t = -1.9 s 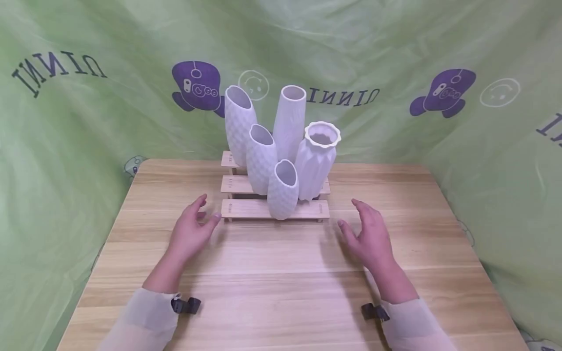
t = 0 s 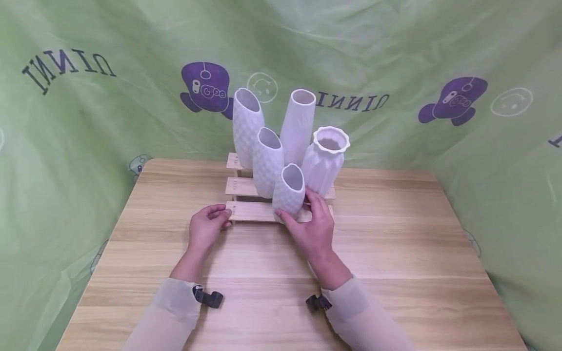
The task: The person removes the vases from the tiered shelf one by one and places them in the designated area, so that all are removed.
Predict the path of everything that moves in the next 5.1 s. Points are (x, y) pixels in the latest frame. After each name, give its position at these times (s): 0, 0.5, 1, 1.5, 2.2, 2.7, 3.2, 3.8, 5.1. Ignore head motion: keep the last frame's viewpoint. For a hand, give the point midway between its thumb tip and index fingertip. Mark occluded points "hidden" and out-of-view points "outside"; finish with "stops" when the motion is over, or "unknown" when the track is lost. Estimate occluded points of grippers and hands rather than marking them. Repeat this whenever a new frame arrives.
small white diamond-textured vase: (289, 193) (292, 195) (301, 200) (313, 203) (329, 206) (338, 204) (348, 200) (357, 194) (358, 181)
right hand: (290, 201) (293, 203) (302, 207) (314, 212) (332, 213) (341, 212) (351, 208) (359, 200) (361, 187)

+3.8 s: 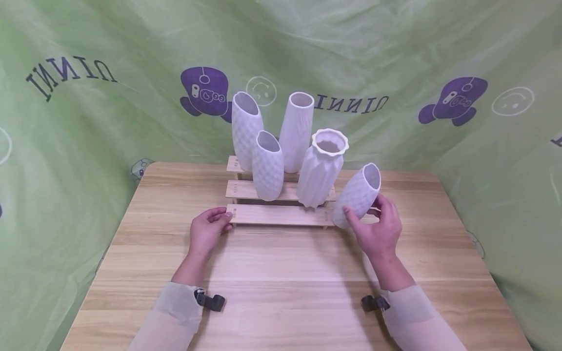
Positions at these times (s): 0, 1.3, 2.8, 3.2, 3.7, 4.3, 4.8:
small white diamond-textured vase: (357, 196) (358, 183) (358, 174) stops
right hand: (360, 202) (361, 189) (361, 179) (363, 179) (363, 181) (354, 183) (334, 185)

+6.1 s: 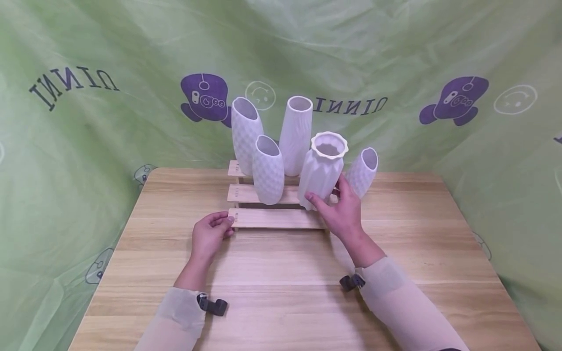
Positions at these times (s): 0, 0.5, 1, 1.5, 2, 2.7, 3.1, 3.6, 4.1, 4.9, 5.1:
white ribbed vase with scalloped rim: (322, 172) (326, 172) (335, 175) (348, 177) (355, 181) (370, 186) (375, 188) (385, 189) (391, 189) (396, 186) (398, 185)
right hand: (319, 184) (322, 185) (330, 187) (340, 191) (349, 194) (364, 199) (370, 200) (380, 200) (385, 199) (392, 197) (394, 196)

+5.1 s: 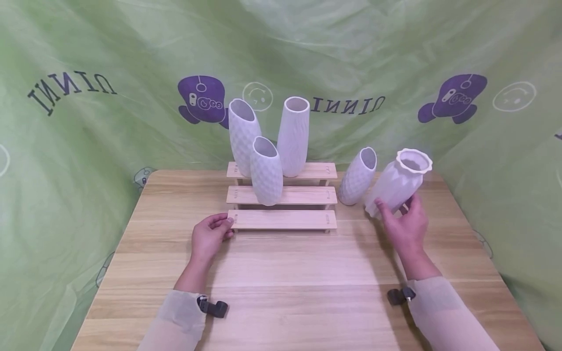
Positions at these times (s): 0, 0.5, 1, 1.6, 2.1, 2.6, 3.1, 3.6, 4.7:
right hand: (393, 195) (395, 190) (394, 185) (392, 184) (392, 187) (392, 187) (395, 188) (397, 190) (379, 195)

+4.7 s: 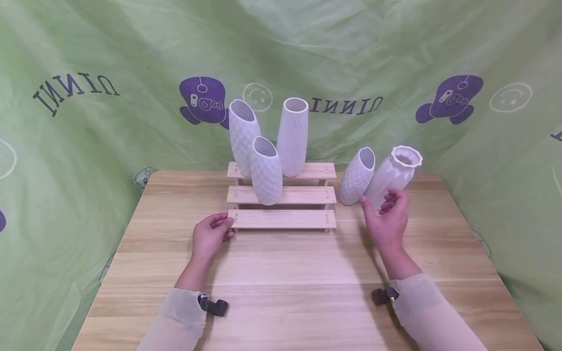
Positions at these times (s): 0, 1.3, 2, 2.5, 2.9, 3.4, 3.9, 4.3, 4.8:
right hand: (378, 195) (350, 197) (330, 197) (315, 196) (304, 194) (292, 192) (281, 185) (275, 183) (269, 181)

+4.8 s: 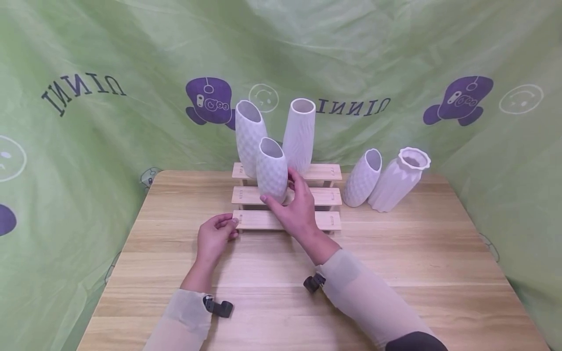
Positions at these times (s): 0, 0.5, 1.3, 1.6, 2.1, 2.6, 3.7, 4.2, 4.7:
small white diamond-textured vase: (272, 172) (272, 172) (274, 173) (278, 176) (288, 180) (298, 185) (332, 192) (346, 196) (356, 198)
right hand: (275, 183) (275, 182) (276, 183) (279, 186) (289, 191) (300, 195) (333, 202) (346, 207) (356, 210)

